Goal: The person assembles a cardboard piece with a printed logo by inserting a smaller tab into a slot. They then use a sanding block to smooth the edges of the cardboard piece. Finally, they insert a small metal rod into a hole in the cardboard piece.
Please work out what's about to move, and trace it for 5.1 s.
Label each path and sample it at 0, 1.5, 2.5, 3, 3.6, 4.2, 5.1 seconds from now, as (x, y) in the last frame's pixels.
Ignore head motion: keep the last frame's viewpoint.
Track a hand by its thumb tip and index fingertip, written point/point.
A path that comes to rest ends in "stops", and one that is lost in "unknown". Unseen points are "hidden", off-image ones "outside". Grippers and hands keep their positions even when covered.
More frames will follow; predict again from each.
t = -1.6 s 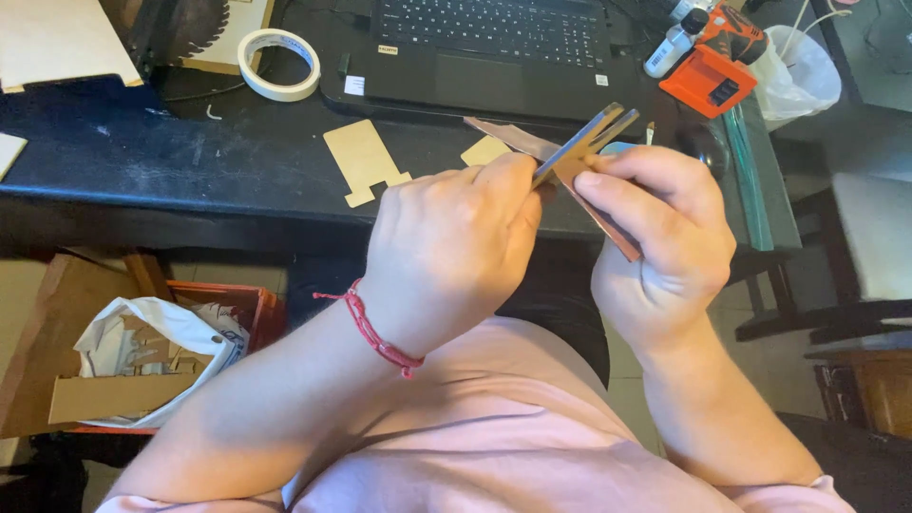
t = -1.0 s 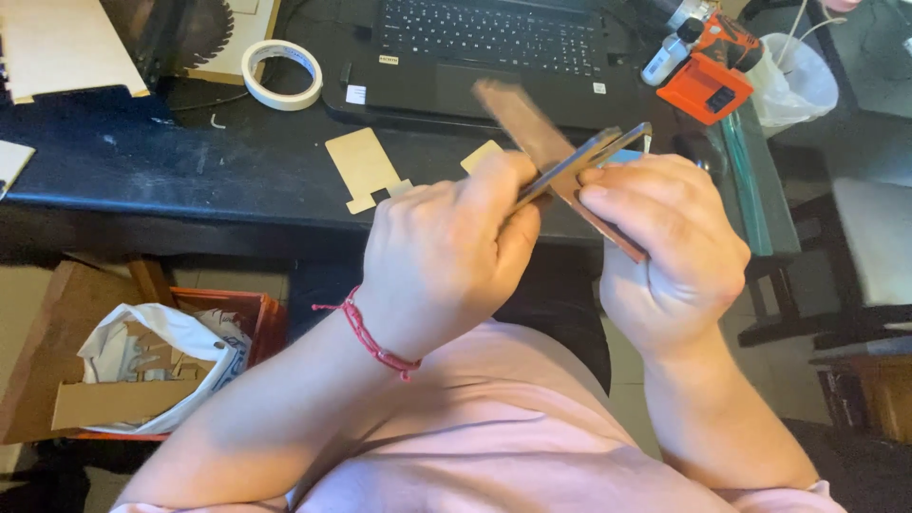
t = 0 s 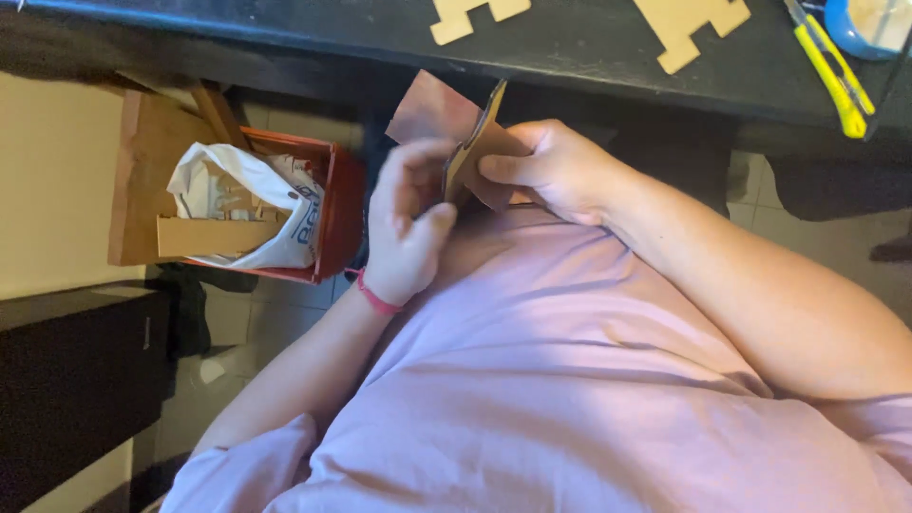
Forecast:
slotted cardboard panel with printed logo: (473, 145) (488, 170) (466, 183) (454, 168) (470, 173) (472, 171) (449, 178)
reddish-brown sandpaper sheet: (459, 138) (463, 172) (450, 171) (443, 167) (437, 168) (438, 165) (423, 176)
left hand: (451, 201)/(449, 141) (438, 160)/(438, 155) (439, 163)/(440, 170) (429, 156)/(425, 164) (436, 181)/(442, 192) (457, 164)/(459, 169) (441, 166)/(446, 164)
right hand: (473, 172)/(479, 172) (471, 175)/(492, 193) (456, 184)/(483, 197) (462, 190)/(485, 200) (470, 191)/(478, 199) (481, 170)/(488, 189) (452, 191)/(474, 214)

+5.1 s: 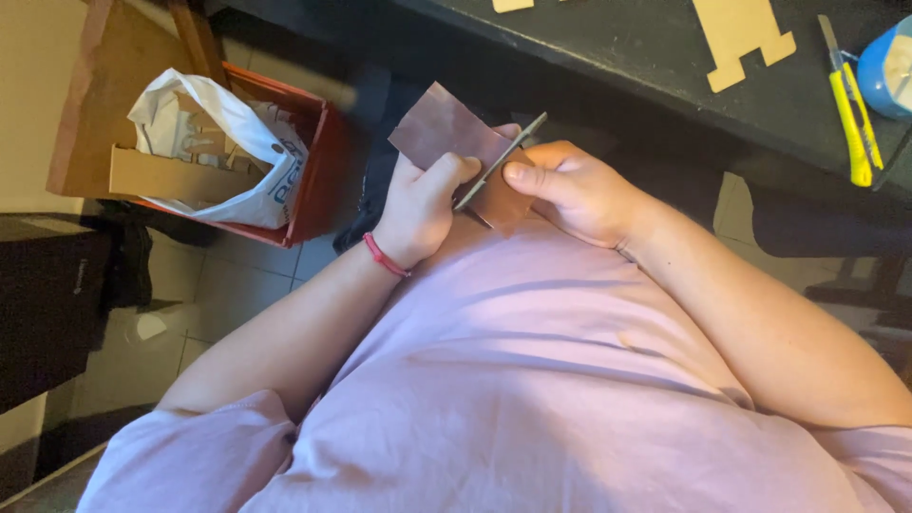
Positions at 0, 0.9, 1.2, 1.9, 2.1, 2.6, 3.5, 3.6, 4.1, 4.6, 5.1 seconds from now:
slotted cardboard panel with printed logo: (500, 162) (503, 168) (507, 168) (497, 159) (482, 170) (500, 171) (500, 164) (500, 169) (483, 169) (491, 160) (492, 164)
left hand: (494, 148)/(499, 147) (457, 151)/(459, 162) (482, 153)/(478, 165) (467, 150)/(461, 153) (449, 147)/(441, 151) (464, 140)/(460, 155) (508, 140)/(527, 122) (517, 145)/(524, 133) (470, 154)/(502, 120) (494, 132)/(498, 128) (464, 123)/(466, 125)
right hand: (494, 177)/(512, 205) (499, 167)/(518, 206) (508, 181)/(533, 214) (489, 187)/(516, 214) (480, 206)/(509, 229) (515, 188)/(528, 208) (508, 171)/(516, 194) (520, 170)/(528, 194) (478, 186)/(508, 217) (505, 161)/(515, 192) (503, 167)/(524, 200)

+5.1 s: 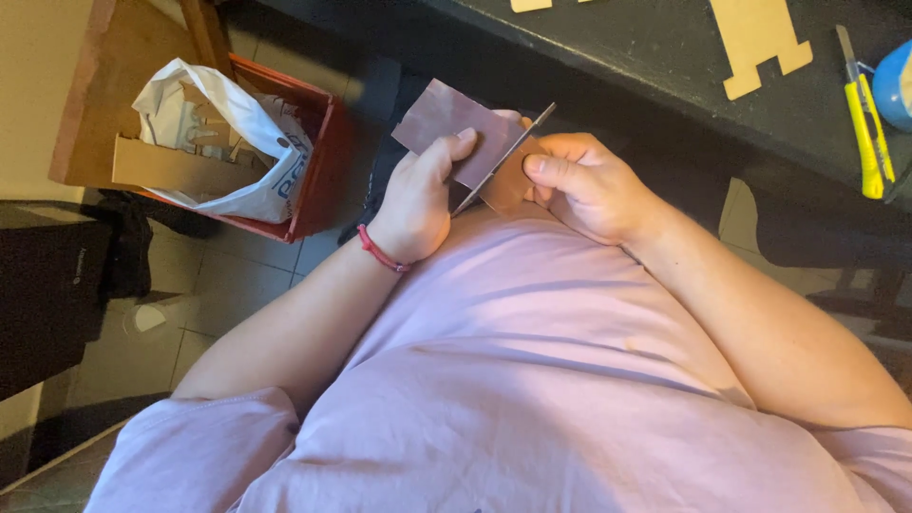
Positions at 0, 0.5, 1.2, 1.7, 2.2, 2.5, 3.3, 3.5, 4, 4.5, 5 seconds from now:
slotted cardboard panel with printed logo: (503, 160) (487, 155) (488, 153) (496, 158) (482, 148) (480, 161) (473, 154) (471, 150) (482, 150) stops
left hand: (477, 116)/(478, 119) (461, 125)/(464, 127) (475, 113)/(471, 112) (485, 139)/(492, 149) (465, 117)/(461, 133) (445, 115)/(445, 130) (428, 124)/(435, 137) (417, 127)/(426, 136) (442, 121)/(452, 123) (442, 101)/(447, 122) (441, 119)/(452, 125)
right hand: (516, 163)/(536, 197) (503, 157)/(509, 199) (518, 183)/(530, 214) (494, 182)/(500, 209) (492, 203)/(505, 220) (482, 173)/(489, 204) (494, 203)/(509, 225) (500, 202)/(512, 224) (503, 179)/(517, 202) (520, 168)/(532, 200) (507, 173)/(527, 211)

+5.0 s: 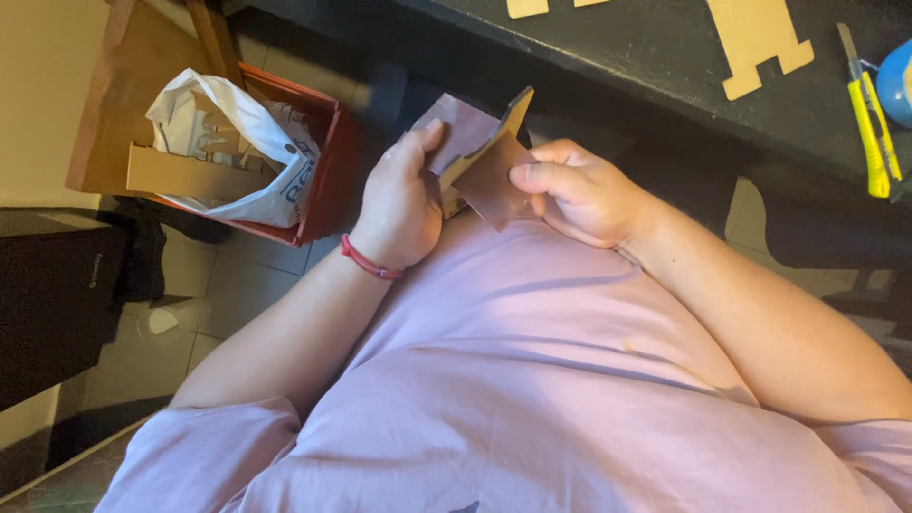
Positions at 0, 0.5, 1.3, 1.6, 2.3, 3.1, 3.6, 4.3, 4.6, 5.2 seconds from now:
slotted cardboard panel with printed logo: (480, 154) (465, 156) (270, 37) (311, 149) (488, 448) (325, 118) (452, 136) (640, 125) (665, 120) (662, 121)
reddish-brown sandpaper sheet: (475, 157) (454, 146) (648, 73) (577, 138) (608, 109) outside stops
small notched cardboard tab: (530, 6) (530, 6) (530, 6) (530, 6) (530, 6) outside (600, 10) (731, 242) (744, 258) (693, 266)
left hand: (441, 124)/(452, 129) (396, 114)/(451, 103) (278, 86)/(290, 32) (284, 220)/(354, 206) (434, 207)/(431, 194) (269, 155)/(255, 120) (468, 102)/(451, 137) (636, 163)/(560, 193) (643, 188)/(570, 205) (621, 182)/(529, 203)
right hand: (507, 177)/(528, 214) (494, 174)/(500, 214) (698, 127)/(651, 129) (605, 178)/(610, 218) (626, 169)/(627, 204) (525, 48)/outside (630, 62)/(605, 51) (782, 289)/(782, 298) (790, 305)/(790, 299) (710, 321)/(701, 348)

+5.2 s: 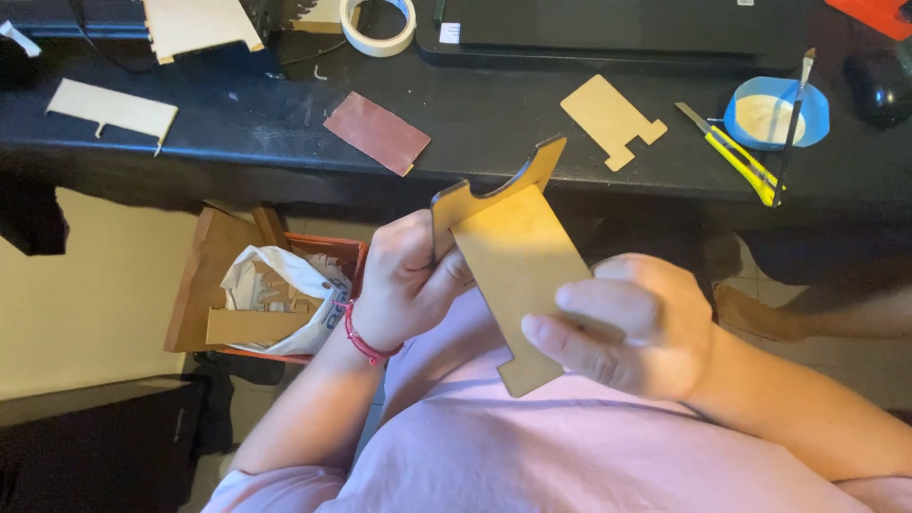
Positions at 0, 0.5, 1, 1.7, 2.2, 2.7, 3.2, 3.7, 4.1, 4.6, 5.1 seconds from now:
slotted cardboard panel with printed logo: (484, 211) (490, 207) (515, 222) (530, 245) (526, 237) (521, 238) (523, 233) (539, 152) (538, 114) (594, 147) (612, 126)
small notched cardboard tab: (524, 282) (537, 274) (529, 233) (557, 211) (544, 197) (530, 191) (526, 151) (502, 160) (615, 275) (590, 298) (596, 271)
left hand: (470, 246)/(431, 271) (472, 243)/(440, 264) (490, 257)/(475, 276) (498, 258)/(501, 150) (493, 225)/(497, 146) (496, 218)/(494, 153) (490, 209)/(497, 162) (492, 259)/(512, 254) (500, 261)/(517, 264) (501, 258)/(505, 275) (557, 343)/(545, 183)
right hand: (555, 315)/(535, 327) (566, 327)/(543, 305) (558, 340)/(559, 261) (630, 253)/(552, 180) (602, 216)/(556, 172) (583, 194)/(556, 193) (580, 193)/(604, 229) (618, 202)/(630, 152) (727, 235)/(531, 187) (667, 355)/(554, 201) (611, 341)/(591, 200)

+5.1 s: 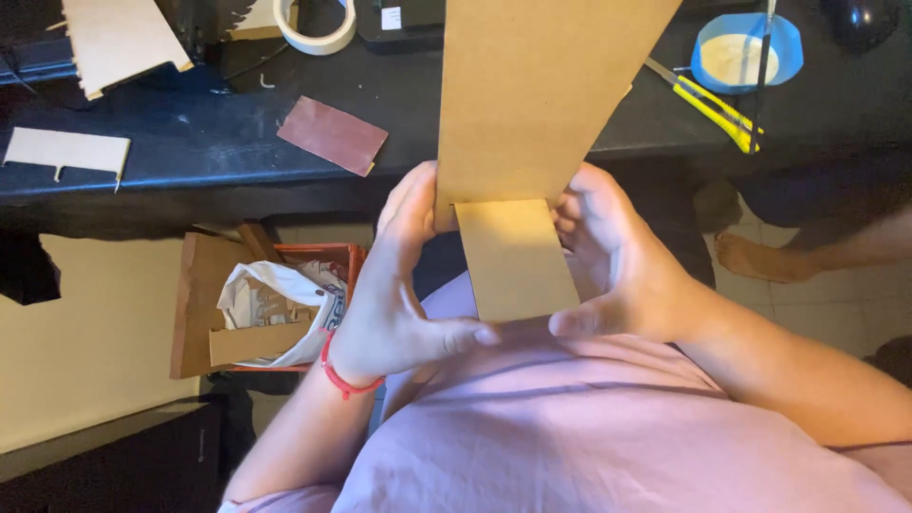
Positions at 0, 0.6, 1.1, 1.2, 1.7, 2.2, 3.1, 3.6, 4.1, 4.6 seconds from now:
slotted cardboard panel with printed logo: (530, 93) (496, 100) (456, 115) (456, 116) (455, 124) (455, 129) (445, 139) (387, 155) (254, 127) (240, 149)
small notched cardboard tab: (516, 261) (496, 238) (480, 243) (483, 238) (481, 241) (484, 243) (495, 237) (496, 169) hidden hidden
left hand: (497, 338)/(477, 164) (469, 276)/(450, 164) (481, 275)/(437, 174) (479, 268)/(445, 185) (482, 270)/(446, 189) (483, 269)/(446, 194) (464, 243)/(444, 220) (413, 255)/(399, 209) (283, 236)/(262, 158) (265, 244)/(225, 161)
right hand: (562, 325)/(532, 173) (526, 284)/(523, 192) (509, 273)/(498, 206) (508, 269)/(504, 203) (510, 273)/(495, 205) (507, 265)/(500, 214) (501, 265)/(478, 227) (543, 215)/(495, 169) (456, 151)/(451, 146) (454, 131)/(459, 136)

